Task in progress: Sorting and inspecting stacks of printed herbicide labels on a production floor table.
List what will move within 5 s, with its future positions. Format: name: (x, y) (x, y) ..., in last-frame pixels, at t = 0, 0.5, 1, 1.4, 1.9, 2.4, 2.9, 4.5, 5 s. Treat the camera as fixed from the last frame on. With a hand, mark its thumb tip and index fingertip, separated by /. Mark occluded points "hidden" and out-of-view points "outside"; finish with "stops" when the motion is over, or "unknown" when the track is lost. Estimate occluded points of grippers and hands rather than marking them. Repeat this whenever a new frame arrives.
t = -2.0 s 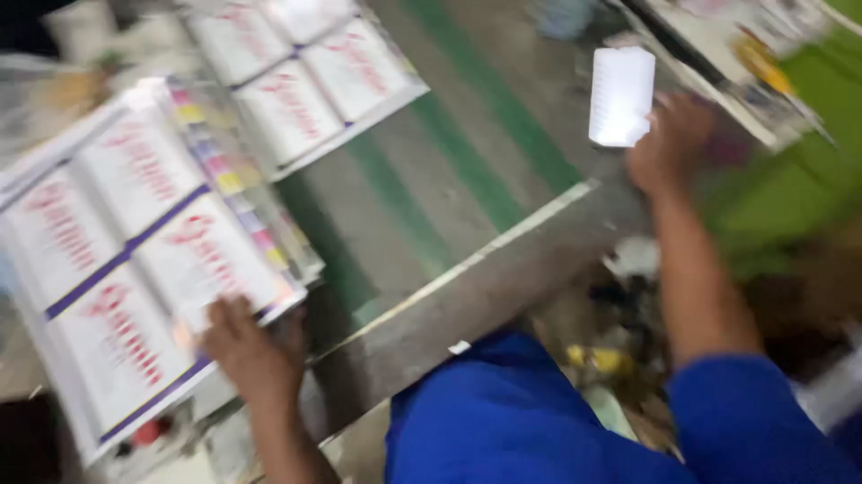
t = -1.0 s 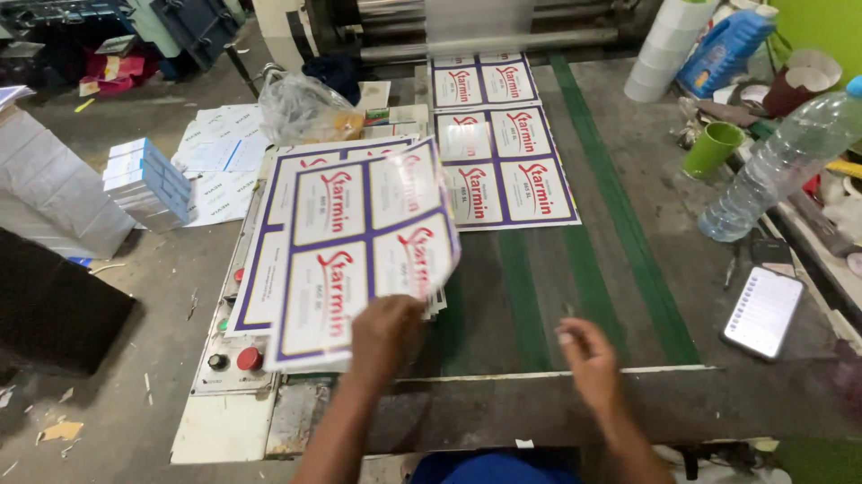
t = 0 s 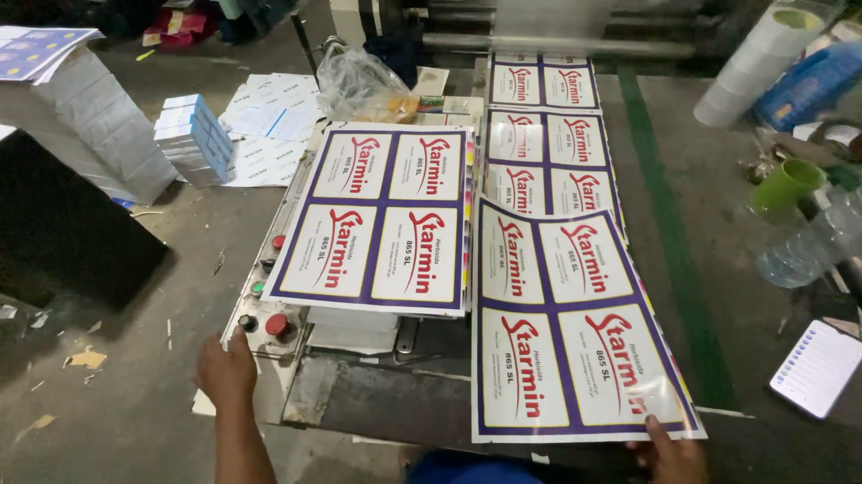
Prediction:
Starmin label sheet: (572, 317) (582, 329) (571, 339) (579, 332) (587, 332) (576, 324) (571, 291) (555, 113) (555, 113)
left hand: (237, 330)/(220, 333) (249, 333)/(237, 342) (254, 323)/(236, 327) (257, 323)/(232, 320) (250, 321)/(233, 322) (251, 324)/(236, 321) (259, 323)/(236, 322) unknown
right hand: (652, 415)/(649, 408) (670, 446)/(663, 444) (673, 459)/(668, 444) (678, 454)/(673, 442) (682, 454)/(675, 445) (670, 448)/(664, 441) (638, 397)/(633, 389) (770, 394)/(804, 383) (772, 386)/(807, 377)

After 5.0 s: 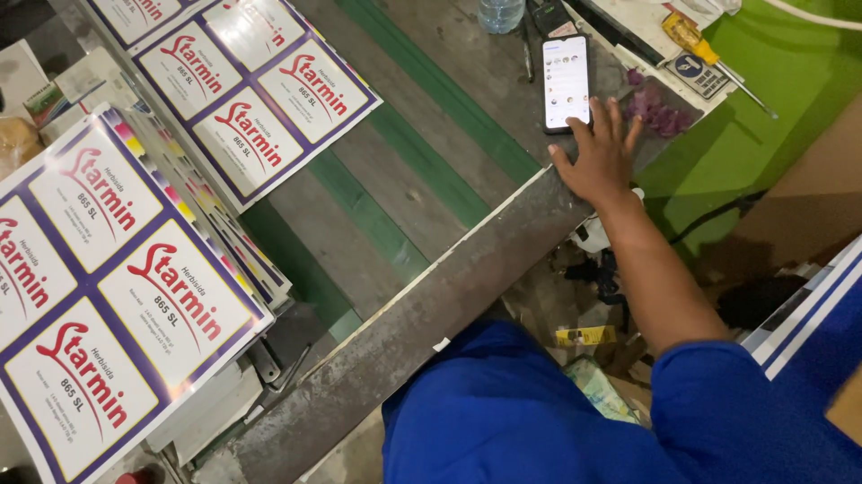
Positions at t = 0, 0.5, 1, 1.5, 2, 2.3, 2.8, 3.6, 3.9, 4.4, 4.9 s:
Starmin label sheet: (94, 286) (94, 286) (91, 330) (204, 296) (273, 211) (203, 204) outside stops
Starmin label sheet: hidden hidden hidden outside outside outside outside (110, 411) (323, 235) (320, 255) (281, 192)
right hand: (555, 149)/(570, 121) (540, 187)/(558, 158) (453, 246)/(452, 215) (380, 281)/(374, 285) (435, 197)/(431, 195) (392, 178)/(386, 178) (382, 171)/(377, 167) (420, 258)/(411, 255) (491, 236)/(484, 225) (486, 249)/(479, 243) (426, 195)/(421, 195)

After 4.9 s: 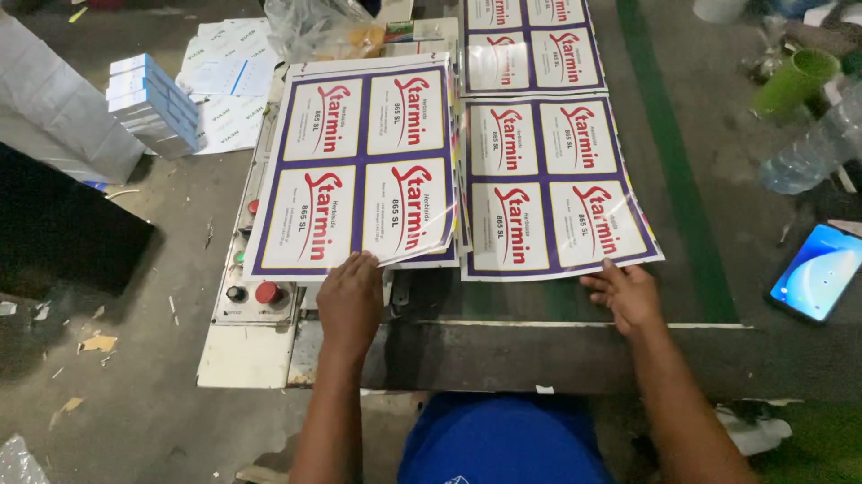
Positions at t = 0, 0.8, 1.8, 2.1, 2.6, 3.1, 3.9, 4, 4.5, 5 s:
Starmin label sheet: (550, 181) outside stops
Starmin label sheet: (364, 161) (354, 180) (554, 244) (576, 256) (561, 246) (560, 194) (542, 49) stops
Starmin label sheet: hidden hidden (362, 158) (362, 158) (362, 158) (362, 158) (356, 170) (353, 167) (403, 201) (535, 228)
left hand: (376, 269)/(373, 261) (378, 266)/(378, 259) (243, 285)/(226, 281) (240, 285)/(219, 288) (235, 293)/(220, 291) (281, 278)/(258, 265) (364, 262)/(355, 265) (354, 256)/(347, 258) (451, 318)/(454, 288) (409, 290)/(399, 259)
right hand: (607, 264)/(600, 263) (603, 322)/(592, 308) (655, 352)/(649, 344) (678, 372)/(676, 362) (636, 352)/(633, 345) (625, 285)/(614, 284) (575, 315)/(567, 300) (548, 316)/(538, 300) (484, 306)/(477, 287) (623, 328)/(620, 320)

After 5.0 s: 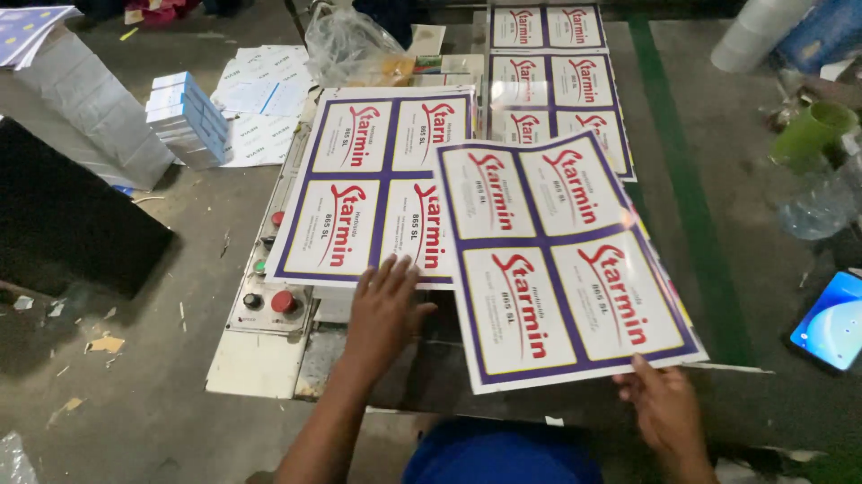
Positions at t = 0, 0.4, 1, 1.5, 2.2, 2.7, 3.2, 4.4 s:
Starmin label sheet: (552, 253) (586, 266) (575, 216) (601, 115) stops
Starmin label sheet: (380, 181) (385, 172) (385, 186) (443, 235) (573, 260) (585, 289) (565, 243) (565, 134)
Starmin label sheet: hidden hidden hidden (329, 171) (329, 171) (391, 193) (400, 201) (566, 274)
left hand: (426, 306)/(417, 275) (389, 276)/(388, 266) (376, 269)/(374, 263) (485, 345)/(491, 317) (413, 296)/(391, 261) (389, 274)/(386, 267) (402, 289)/(399, 280) (420, 300)/(403, 266)
right hand: (637, 360)/(634, 352) (659, 369)/(654, 360) (621, 304)/(610, 302) (529, 342)/(519, 330) (656, 389)/(649, 379) (668, 412)/(662, 404) (635, 337)/(629, 336) (656, 380)/(648, 372)

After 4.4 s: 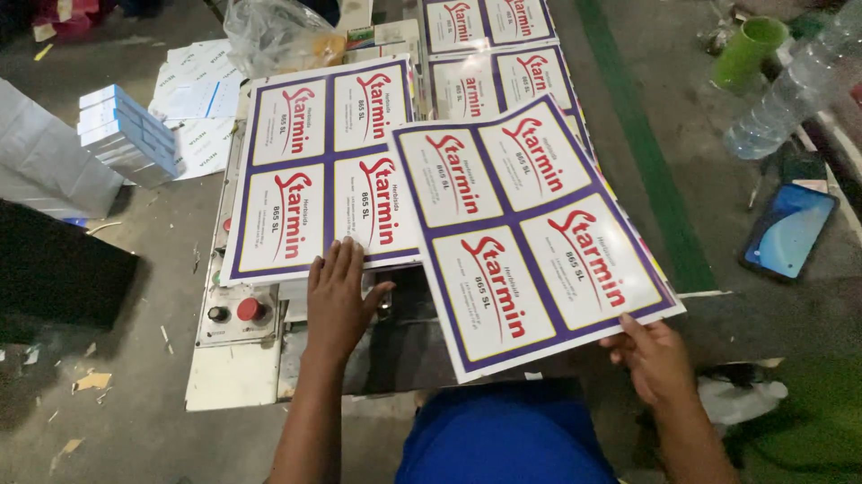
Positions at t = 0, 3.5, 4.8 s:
Starmin label sheet: (523, 231) outside hidden
Starmin label sheet: hidden (227, 136) (519, 165)
left hand: (382, 280)/(360, 248) (353, 258)/(351, 252) (365, 272)/(367, 249)

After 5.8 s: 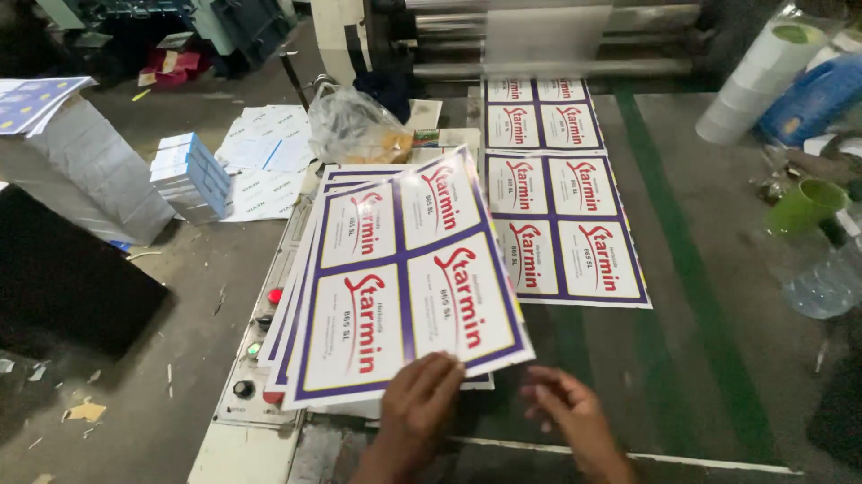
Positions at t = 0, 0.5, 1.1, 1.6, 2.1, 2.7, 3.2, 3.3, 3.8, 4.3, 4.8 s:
Starmin label sheet: (404, 276) (518, 312) (583, 331) (538, 202) stops
Starmin label sheet: hidden (351, 270) (387, 258) (393, 266) (447, 301) (555, 337) (576, 358) (572, 353) (578, 347) (567, 302) (557, 252)
Starmin label sheet: hidden hidden hidden hidden (376, 255) (376, 255) (376, 255) (376, 255) (376, 255) (376, 255) (395, 254)
black control knob: (244, 389) (244, 389) (244, 389) (244, 389) (244, 389) (223, 392) (217, 394) (216, 393) (219, 396) (244, 388) (244, 388)
left hand: (453, 386)/(455, 366) (447, 400)/(438, 374) (392, 358)/(392, 345) (400, 362)/(400, 349) (488, 439)/(483, 412) (233, 394)/(214, 398) (230, 387)/(215, 391) (228, 387)/(214, 390) (227, 391)/(209, 394) (370, 380)/(351, 346) (383, 362)/(384, 350)
right hand: (547, 388)/(538, 373) (620, 421)/(613, 401) (654, 467)/(649, 456) (636, 425)/(631, 418) (532, 417)/(523, 409) (662, 449)/(656, 429) (683, 471)/(681, 452) (686, 480)/(685, 461) outside/(682, 475) (650, 408)/(645, 403) (632, 412)/(627, 401)

